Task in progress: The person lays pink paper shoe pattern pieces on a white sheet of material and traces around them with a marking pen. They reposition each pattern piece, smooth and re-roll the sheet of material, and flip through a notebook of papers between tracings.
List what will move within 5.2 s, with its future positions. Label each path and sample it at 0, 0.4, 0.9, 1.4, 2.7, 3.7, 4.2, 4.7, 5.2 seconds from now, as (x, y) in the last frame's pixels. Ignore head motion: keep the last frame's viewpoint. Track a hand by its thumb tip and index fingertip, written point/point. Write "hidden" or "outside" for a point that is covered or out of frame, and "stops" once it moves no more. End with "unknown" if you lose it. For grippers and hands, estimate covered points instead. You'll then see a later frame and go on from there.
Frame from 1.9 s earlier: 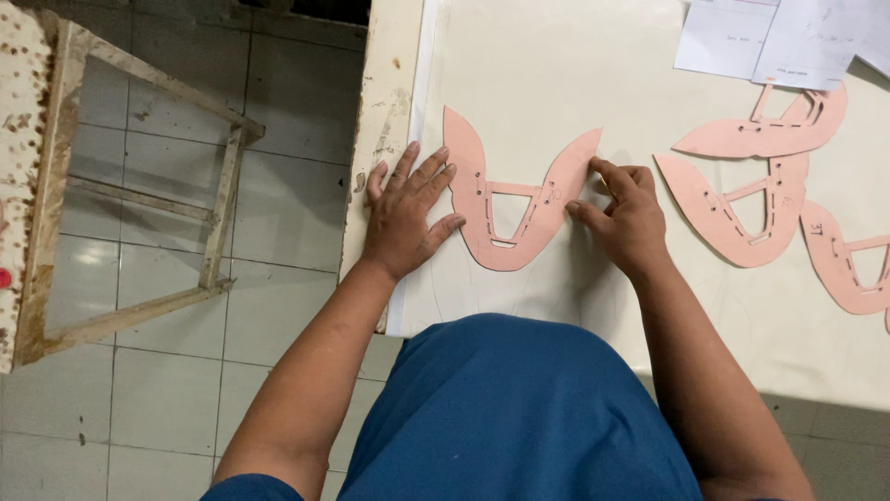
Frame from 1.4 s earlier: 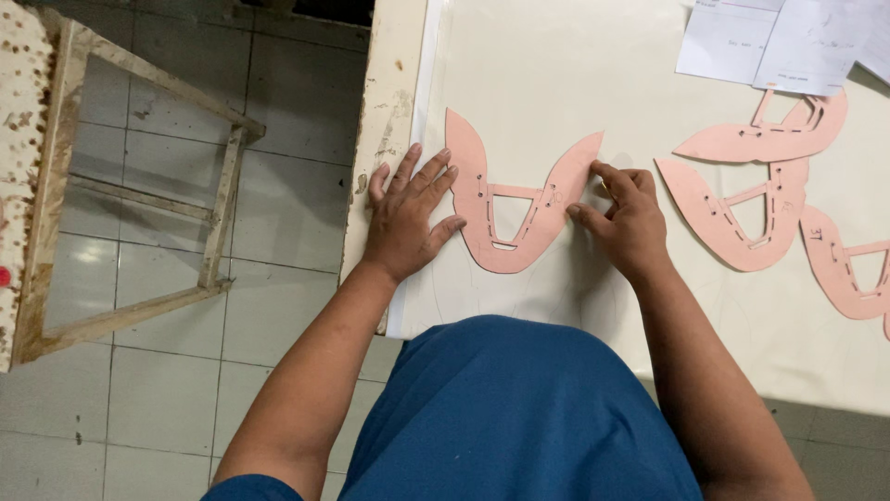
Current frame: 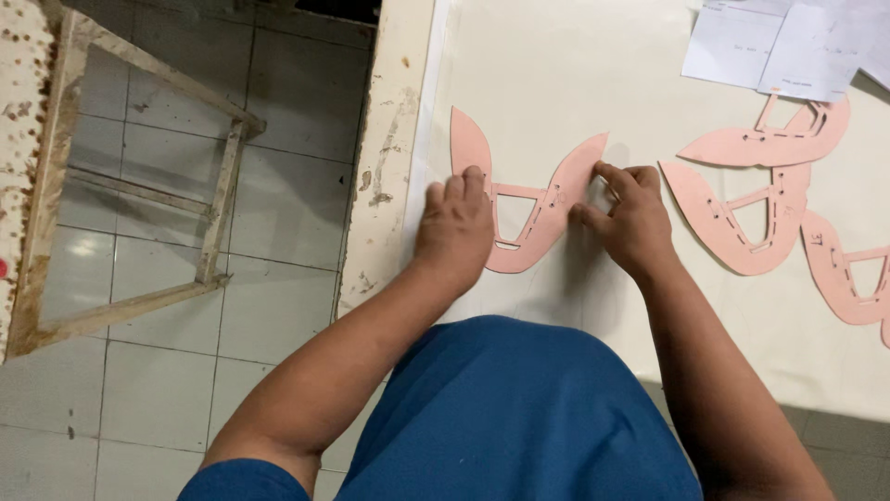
pink U-shaped paper shoe pattern: (521, 192) (533, 195) (541, 196) (541, 193) (521, 195) (526, 199) stops
thin yellow marking pen: hidden (505, 160) hidden hidden (523, 201) (559, 196) (582, 165) (623, 139) (575, 248)
left hand: (477, 233)/(468, 192) (510, 235)/(507, 203) (522, 239)/(522, 216) (506, 230)/(500, 189) (490, 226)/(489, 204) (496, 239)/(520, 200) (492, 242)/(521, 197) (491, 238)/(526, 193) (496, 232)/(524, 195)
right hand: (581, 201)/(597, 165) (491, 165)/(488, 164) (473, 182)/(472, 186) (470, 95)/(470, 101) (531, 207)/(530, 201) (576, 200)/(573, 196) (596, 164)/(596, 163) (637, 135)/(637, 138) (583, 256)/(580, 250)

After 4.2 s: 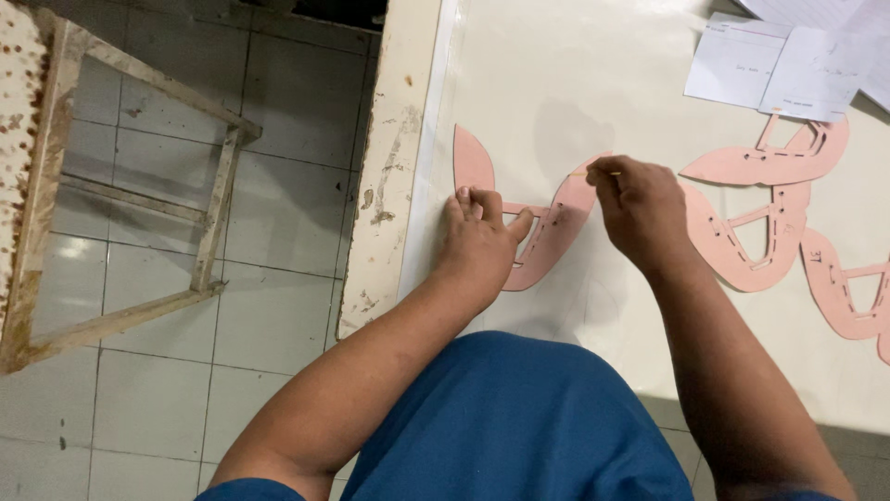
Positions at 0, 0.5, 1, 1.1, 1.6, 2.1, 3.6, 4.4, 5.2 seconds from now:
thin yellow marking pen: (581, 175) (622, 149) (574, 258) (549, 277) (523, 257) (494, 236) (539, 233) (515, 239) (522, 267)
left hand: (491, 250)/(520, 205) (490, 246)/(525, 202) (495, 241)/(523, 204) (495, 237)/(524, 205) (500, 231)/(518, 207) (543, 258)/(546, 221) (487, 249)/(490, 220) (485, 247)/(488, 225) (483, 234)/(493, 202)
right hand: (595, 174)/(595, 173) (636, 146)/(635, 148) (582, 266)/(579, 260) (560, 291)/(557, 283) (511, 291)/(497, 281) (510, 241)/(501, 233) (544, 240)/(539, 228) (529, 248)/(521, 236) (534, 280)/(529, 270)

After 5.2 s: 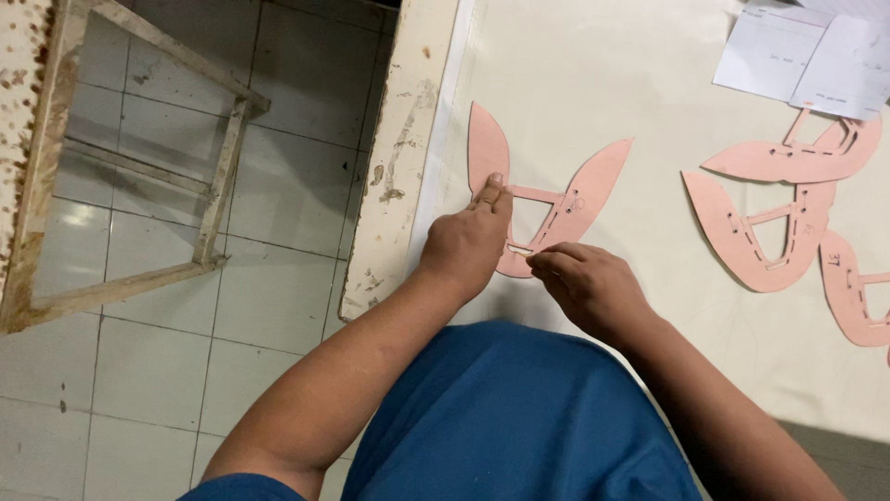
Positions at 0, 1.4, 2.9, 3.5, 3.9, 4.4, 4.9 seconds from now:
pink U-shaped paper shoe pattern: (537, 195) (531, 196) (528, 198) (530, 200) (530, 202) (533, 216) (556, 112)
thin yellow marking pen: (528, 256) (566, 214) (508, 202) (505, 187) (639, 202) hidden hidden
left hand: (490, 221)/(503, 189) (487, 227)/(488, 223) (483, 230)/(484, 226) (487, 236)/(491, 220) (493, 258)/(489, 203) (516, 245)/(515, 207) (497, 126)/(486, 57)
right hand: (540, 270)/(535, 260) (573, 222)/(574, 216) (521, 214)/(516, 203) (519, 198)/(514, 190) (630, 209)/(620, 187) (583, 198)/(579, 178) (623, 110)/(640, 98)

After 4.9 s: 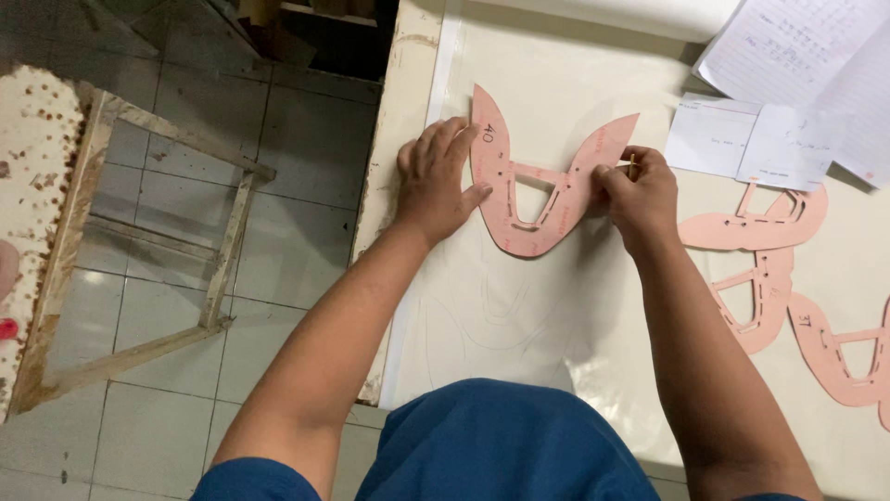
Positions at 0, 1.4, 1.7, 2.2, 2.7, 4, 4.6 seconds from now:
pink U-shaped paper shoe pattern: (540, 174) (531, 170) (530, 170) (530, 170) (530, 172) (548, 178) (560, 179)
thin yellow marking pen: hidden (622, 169) hidden hidden hidden (487, 159) (482, 77)
left hand: (484, 189)/(470, 130) (469, 189)/(464, 133) (469, 188)/(465, 133) (469, 189)/(469, 136) (483, 212)/(471, 140) (549, 177)/(531, 153) (515, 202)/(509, 161)
right hand: (602, 169)/(618, 157) (579, 197)/(612, 144) (579, 198)/(613, 143) (579, 198)/(612, 144) (579, 198)/(612, 144) (475, 164)/(477, 171) (470, 53)/(469, 67)

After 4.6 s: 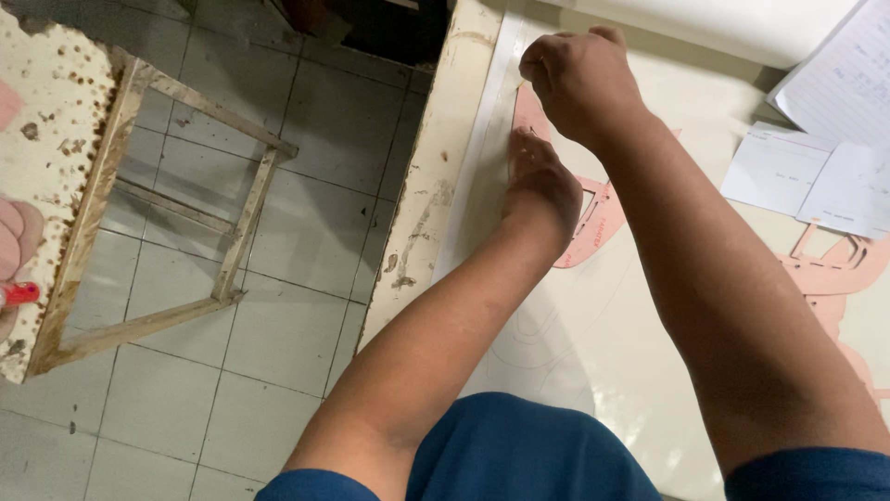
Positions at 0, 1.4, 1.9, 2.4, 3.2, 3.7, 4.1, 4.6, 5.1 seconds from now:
pink U-shaped paper shoe pattern: (591, 186) (566, 175) (581, 180) (577, 181) (576, 182) stops
thin yellow marking pen: (527, 75) (566, 178) (580, 222) (621, 186) (624, 183) (688, 122) (703, 123) (634, 220) (543, 260)
left hand: (541, 205)/(539, 162) (527, 191)/(532, 161) (535, 188)/(564, 162) (527, 214)/(581, 175) (546, 191)/(583, 174) (535, 193)/(585, 174) (531, 197)/(584, 174) (533, 196)/(583, 172) (516, 180)/(544, 144)
right hand: (517, 49)/(514, 63) (578, 172)/(580, 170) (595, 225)/(593, 223) (611, 191)/(610, 182) (619, 184)/(618, 181) (670, 115)/(669, 119) (692, 112)/(690, 115) (629, 227)/(627, 221) (539, 266)/(536, 258)

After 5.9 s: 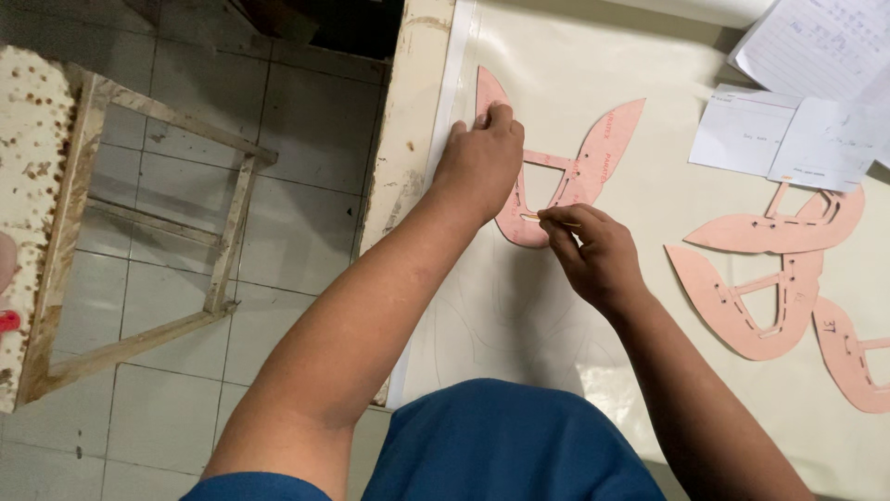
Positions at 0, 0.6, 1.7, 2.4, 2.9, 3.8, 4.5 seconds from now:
thin yellow marking pen: (540, 218) (590, 205) (591, 169) hidden hidden (627, 163) (559, 149)
left hand: (490, 165)/(497, 134) (493, 164)/(499, 132) (495, 162)/(502, 134) (496, 168)/(503, 133) (497, 163)/(504, 132) (494, 167)/(501, 134) (497, 201)/(502, 121)
right hand: (547, 227)/(544, 217) (580, 211)/(581, 203) (582, 172)/(583, 168) (535, 200)/(532, 192) (541, 222)/(537, 212) (620, 157)/(611, 157) (556, 151)/(551, 143)

